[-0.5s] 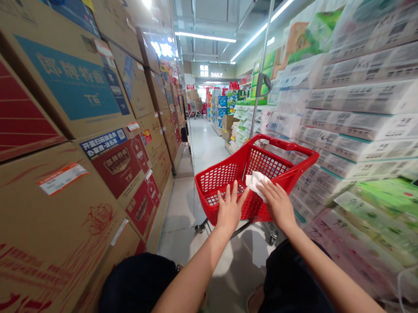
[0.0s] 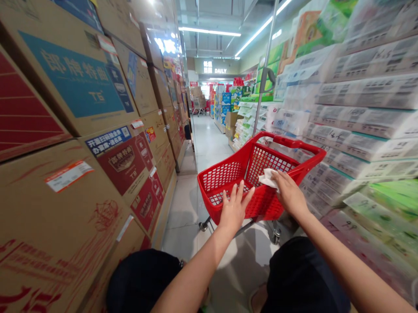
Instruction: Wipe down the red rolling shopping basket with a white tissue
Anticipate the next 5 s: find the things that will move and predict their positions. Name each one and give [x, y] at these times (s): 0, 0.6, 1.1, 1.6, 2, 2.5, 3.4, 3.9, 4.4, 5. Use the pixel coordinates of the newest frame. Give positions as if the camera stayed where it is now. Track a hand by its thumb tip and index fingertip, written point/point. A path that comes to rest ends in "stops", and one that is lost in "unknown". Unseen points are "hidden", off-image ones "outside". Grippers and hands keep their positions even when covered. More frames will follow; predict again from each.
red rolling shopping basket: [253, 183] [253, 181] [252, 181] [252, 181] [253, 180] [250, 178] [242, 178] [245, 178] stops
white tissue: [268, 178] [266, 178] [261, 181] [246, 192] [241, 198] [258, 183] [244, 205] [255, 205] [256, 204] [262, 206]
left hand: [243, 206]/[254, 189] [227, 213]/[235, 194] [222, 215]/[230, 196] [226, 216]/[234, 197] [233, 221]/[242, 200] [228, 216]/[229, 195] [225, 213]/[227, 191] [223, 214]/[231, 194] [225, 213]/[236, 193] [241, 210]/[252, 193]
right hand: [277, 191]/[269, 175] [276, 192]/[263, 178] [274, 194]/[260, 181] [265, 206]/[247, 191] [260, 214]/[243, 197] [272, 197]/[258, 181] [256, 218]/[242, 203] [271, 221]/[256, 203] [272, 222]/[257, 205] [276, 223]/[262, 205]

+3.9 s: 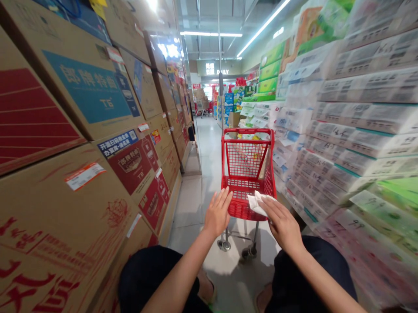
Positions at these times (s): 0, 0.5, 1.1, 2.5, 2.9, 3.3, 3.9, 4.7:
red rolling shopping basket: [247, 177] [247, 176] [248, 177] [247, 181] [250, 181] [256, 183] stops
white tissue: [257, 203] [258, 203] [265, 204] [283, 199] [302, 198] [314, 209] [289, 204] [292, 201]
left hand: [226, 212]/[234, 193] [228, 211]/[238, 192] [244, 209]/[254, 192] [244, 204]/[251, 182] [248, 203]/[256, 183] [258, 204]/[266, 186] [260, 205]/[267, 186] [265, 208]/[273, 190]
right hand: [274, 219]/[259, 201] [275, 220]/[259, 203] [279, 221]/[265, 203] [292, 216]/[285, 197] [306, 213]/[305, 195] [316, 218]/[321, 202] [302, 221]/[298, 199] unknown

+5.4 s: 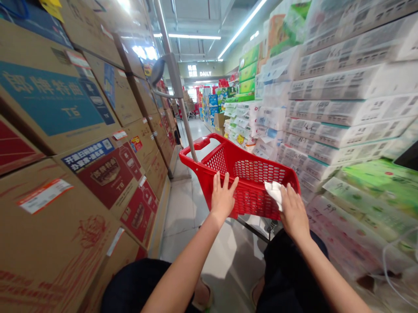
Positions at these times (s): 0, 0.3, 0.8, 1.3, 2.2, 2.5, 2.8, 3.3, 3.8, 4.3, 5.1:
red rolling shopping basket: [239, 180] [242, 182] [246, 182] [251, 182] [250, 182] [253, 183] [250, 182] [248, 183] [236, 180] [231, 180] [223, 180]
white tissue: [274, 192] [243, 188] [239, 182] [231, 178] [224, 178] [219, 176] [219, 178] [238, 186] [259, 194] [254, 194] [248, 206]
left hand: [231, 196]/[237, 177] [229, 197]/[236, 178] [222, 192]/[228, 173] [205, 189]/[213, 169] [205, 185]/[209, 166] [208, 185]/[215, 168] [204, 186]/[211, 168] [226, 192]/[233, 176] [220, 190]/[228, 175] [236, 202]/[246, 185] [228, 202]/[232, 180]
right hand: [284, 208]/[281, 187] [257, 199]/[247, 183] [250, 195]/[245, 178] [242, 191]/[235, 174] [237, 189]/[228, 173] [229, 185]/[223, 171] [234, 189]/[225, 173] [246, 195]/[239, 179] [272, 206]/[263, 188] [267, 205]/[258, 188] [268, 223]/[252, 202]

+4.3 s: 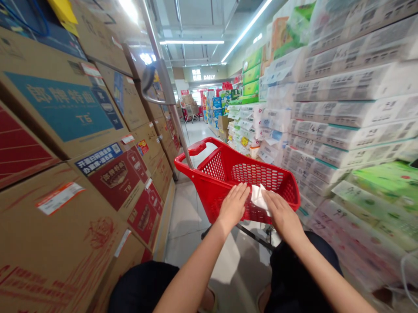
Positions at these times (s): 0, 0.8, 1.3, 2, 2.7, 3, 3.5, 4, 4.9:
red rolling shopping basket: [235, 183] [227, 184] [222, 180] [222, 175] [223, 178] [221, 178] [222, 180] [223, 176] [231, 180]
white tissue: [259, 197] [252, 210] [253, 195] [228, 202] [237, 201] [224, 214] [229, 195] [224, 188] [223, 189]
left hand: [241, 206]/[250, 189] [232, 205]/[236, 184] [226, 212]/[227, 188] [227, 212]/[225, 190] [215, 210]/[211, 186] [218, 213]/[216, 191] [211, 212]/[208, 187] [215, 217]/[209, 189] [208, 210]/[198, 185]
right hand: [273, 209]/[263, 191] [273, 228]/[256, 206] [268, 203]/[253, 191] [242, 211]/[231, 198] [250, 208]/[238, 197] [243, 217]/[223, 207] [239, 202]/[226, 191] [236, 192]/[224, 184] [237, 193]/[224, 184]

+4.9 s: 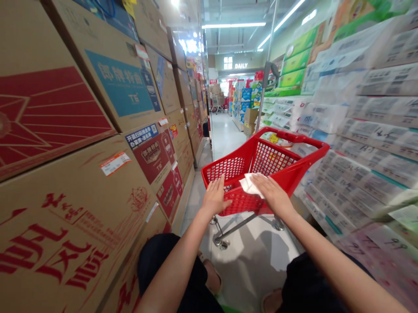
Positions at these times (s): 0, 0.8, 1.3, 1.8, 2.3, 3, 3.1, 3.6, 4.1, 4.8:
red rolling shopping basket: [260, 177] [260, 173] [259, 176] [258, 177] [256, 178] [256, 175] [257, 173] [259, 172] [268, 174] [267, 174]
white tissue: [250, 184] [280, 170] [259, 181] [274, 176] [281, 173] [255, 183] [257, 181] [245, 188] [274, 179] [271, 187]
left hand: [230, 201]/[224, 175] [236, 200]/[237, 177] [252, 199]/[253, 177] [256, 199]/[257, 177] [255, 199]/[258, 179] [242, 204]/[246, 184] [239, 203]/[244, 183] [235, 207]/[238, 184] [245, 203]/[248, 188] [244, 195]/[244, 180]
right hand: [265, 191]/[252, 179] [292, 176]/[281, 165] [270, 188]/[259, 177] [288, 187]/[276, 172] [293, 182]/[283, 169] [270, 192]/[258, 177] [271, 190]/[258, 177] [258, 198]/[247, 183] [286, 189]/[275, 173] [285, 197]/[272, 181]

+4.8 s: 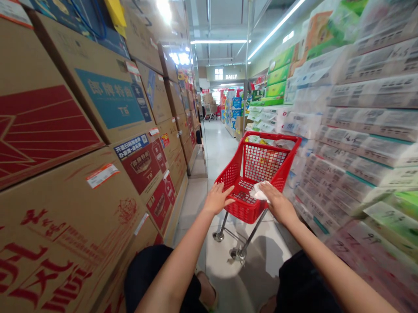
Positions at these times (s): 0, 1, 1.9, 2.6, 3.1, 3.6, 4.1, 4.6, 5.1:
red rolling shopping basket: [255, 179] [241, 180] [235, 180] [238, 180] [244, 180] [247, 182] [251, 184] stops
white tissue: [258, 191] [244, 206] [250, 203] [265, 198] [279, 195] [273, 191] [246, 181] [244, 182] [246, 185]
left hand: [234, 201]/[234, 186] [233, 214]/[237, 197] [240, 209]/[248, 191] [248, 206]/[257, 187] [239, 197]/[247, 180] [232, 194]/[244, 178] [239, 195]/[247, 175] [234, 193]/[242, 175] [233, 195]/[240, 177]
right hand: [271, 201]/[259, 185] [260, 222]/[248, 201] [263, 220]/[253, 200] [275, 211]/[272, 194] [289, 213]/[281, 192] [285, 206]/[276, 188] [254, 196]/[246, 179] stops

